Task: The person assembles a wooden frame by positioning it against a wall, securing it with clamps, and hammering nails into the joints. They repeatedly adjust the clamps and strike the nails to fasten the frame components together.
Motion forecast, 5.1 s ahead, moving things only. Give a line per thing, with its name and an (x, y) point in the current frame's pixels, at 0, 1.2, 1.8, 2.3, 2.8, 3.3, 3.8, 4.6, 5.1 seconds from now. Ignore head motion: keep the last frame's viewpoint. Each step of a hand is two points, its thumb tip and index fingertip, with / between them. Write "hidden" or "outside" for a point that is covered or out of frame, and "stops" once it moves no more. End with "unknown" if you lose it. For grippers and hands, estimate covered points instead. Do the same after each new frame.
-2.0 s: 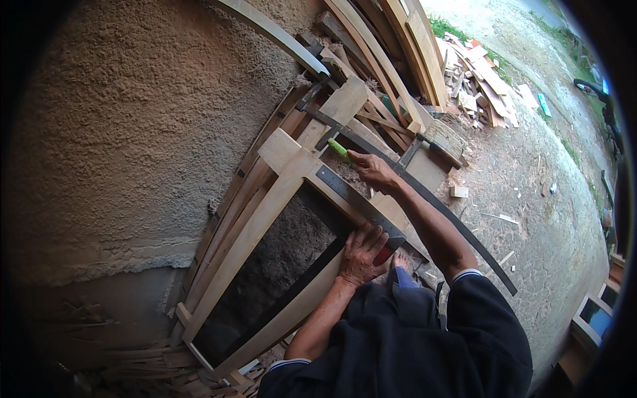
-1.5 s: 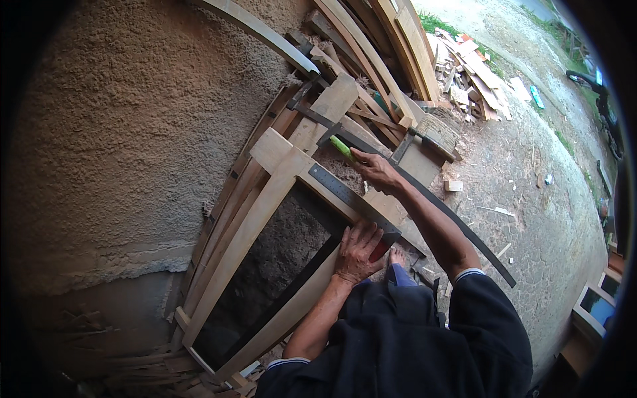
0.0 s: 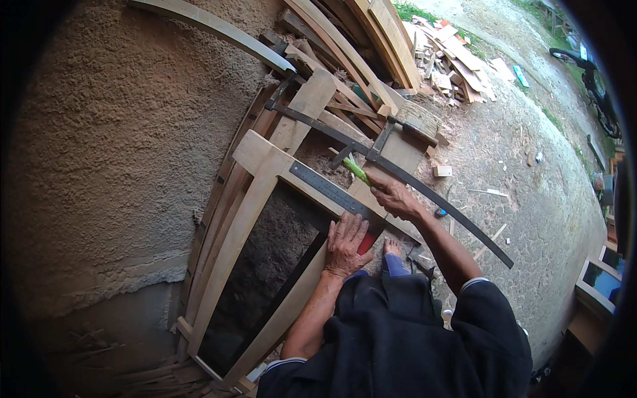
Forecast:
hammer with green handle: (360, 174) (370, 188) (310, 152) (329, 157) (340, 160) (439, 118) (432, 113) (446, 130) (446, 130)
steel try square with red handle: hidden (342, 199) (341, 198) (342, 198) (341, 196) (344, 203) (341, 204) (346, 199) (284, 191)
right hand: (372, 190)/(366, 173) (378, 212)/(370, 197) (322, 157)/(315, 143) (343, 169)/(334, 154) (352, 175)/(346, 159) (436, 135)/(439, 122) (443, 130)/(437, 117) (385, 221)/(384, 220) (326, 231)/(324, 215)

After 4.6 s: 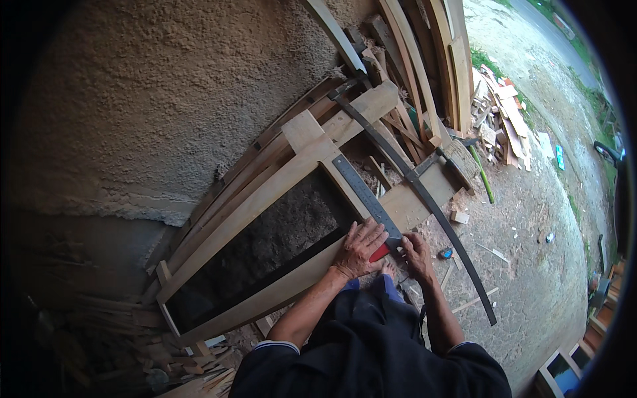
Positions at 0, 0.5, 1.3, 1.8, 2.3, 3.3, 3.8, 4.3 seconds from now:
steel try square with red handle: (373, 207) (324, 177) (245, 190) (238, 189) stops
long metal bar clamp: (425, 196) (425, 196) (425, 196) (425, 196) (429, 191) (424, 193) (418, 209) (370, 287)
left hand: (381, 261)/(385, 233) (323, 231)/(316, 205) (244, 213)/(244, 200) (229, 208)/(224, 195) (320, 263)/(305, 235) (381, 262)/(373, 232) (390, 250)/(390, 239) (352, 254)/(377, 261)
right hand: (401, 240)/(400, 239) (350, 228)/(352, 213) (344, 234)/(352, 221) (387, 231)/(389, 219) (446, 227)/(453, 227) (438, 219)/(443, 228) (432, 255)/(443, 261) (417, 323)/(405, 319)

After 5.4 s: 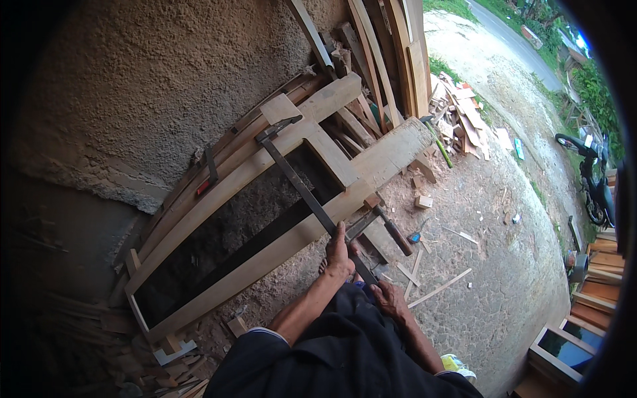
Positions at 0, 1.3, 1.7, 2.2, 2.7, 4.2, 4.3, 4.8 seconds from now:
left hand: (338, 223)/(347, 227) (335, 228)/(344, 240) (332, 224)/(342, 239) (331, 224)/(342, 235) (328, 224)/(338, 242) (347, 247)/(337, 259) (374, 232)/(360, 225) (385, 226)/(367, 219)
right hand: (372, 286)/(380, 292) (368, 284)/(373, 289) (367, 285)/(372, 289) (366, 286)/(371, 290) (364, 287)/(369, 287) (380, 257)/(388, 248) (379, 254)/(389, 246) (384, 246)/(389, 241)

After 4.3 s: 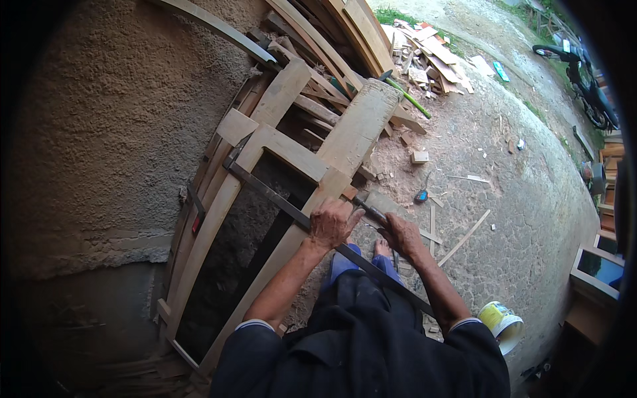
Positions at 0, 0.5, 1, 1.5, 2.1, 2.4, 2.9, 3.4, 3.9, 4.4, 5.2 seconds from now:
left hand: (362, 213)/(347, 210) (376, 200)/(357, 198) (378, 200)/(358, 198) (378, 198)/(359, 199) (250, 148)/(238, 145) stops
right hand: (380, 230)/(387, 219) (382, 221)/(386, 214) (381, 223)/(387, 215) (374, 224)/(382, 222) (379, 227)/(385, 220) (379, 226)/(384, 214) (377, 223)/(383, 211) (379, 226)/(382, 220) (382, 231)/(385, 229) stops

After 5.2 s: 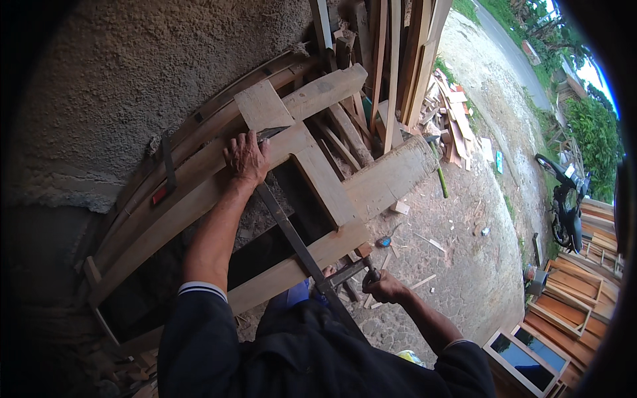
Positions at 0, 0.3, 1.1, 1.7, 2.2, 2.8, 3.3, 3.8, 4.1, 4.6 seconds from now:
long metal bar clamp: (327, 292) (328, 293) (326, 293) (324, 291) (325, 286) (409, 354) stops
left hand: (266, 142)/(253, 135) (266, 142)/(254, 138) (264, 144)/(252, 135) (259, 139)/(248, 132) (250, 132)/(239, 120) (321, 327)/(331, 317) (288, 318)/(288, 312) (302, 303)/(306, 293) (325, 287)/(324, 278) (338, 286)/(339, 279)
right hand: (364, 289)/(366, 289) (367, 282)/(374, 276) (369, 281)/(371, 279) (362, 283)/(366, 282) (354, 274)/(362, 264) (311, 336)/(313, 329) (323, 351)/(325, 348) (338, 331)/(341, 329) (344, 319)/(353, 321) (342, 307)/(351, 309)

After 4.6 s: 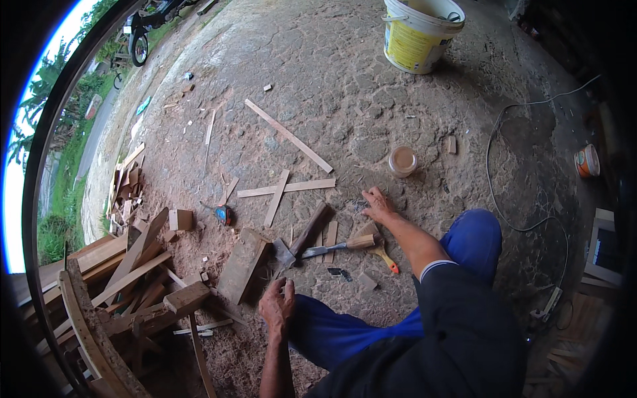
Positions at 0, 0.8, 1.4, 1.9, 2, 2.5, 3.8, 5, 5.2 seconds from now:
small metal nails: (356, 207) (361, 203) (345, 188) (346, 193) (348, 193) (361, 192) (301, 253) (307, 346) outside
left hand: (290, 283)/(283, 279) (273, 274)/(269, 267) (215, 305)/(172, 250) (372, 249)/(402, 197) (333, 226)/(378, 186) (418, 288)/(414, 249) (291, 243)/(304, 249) (310, 316)/(337, 306) (267, 385)/(291, 383)
right hand: (365, 213)/(364, 195) (367, 199)/(370, 199) (345, 183)/(351, 191) (343, 193)/(346, 188) (351, 193)/(353, 186) (358, 173)/(359, 185) (360, 203)/(366, 193) (336, 313)/(342, 308) outside

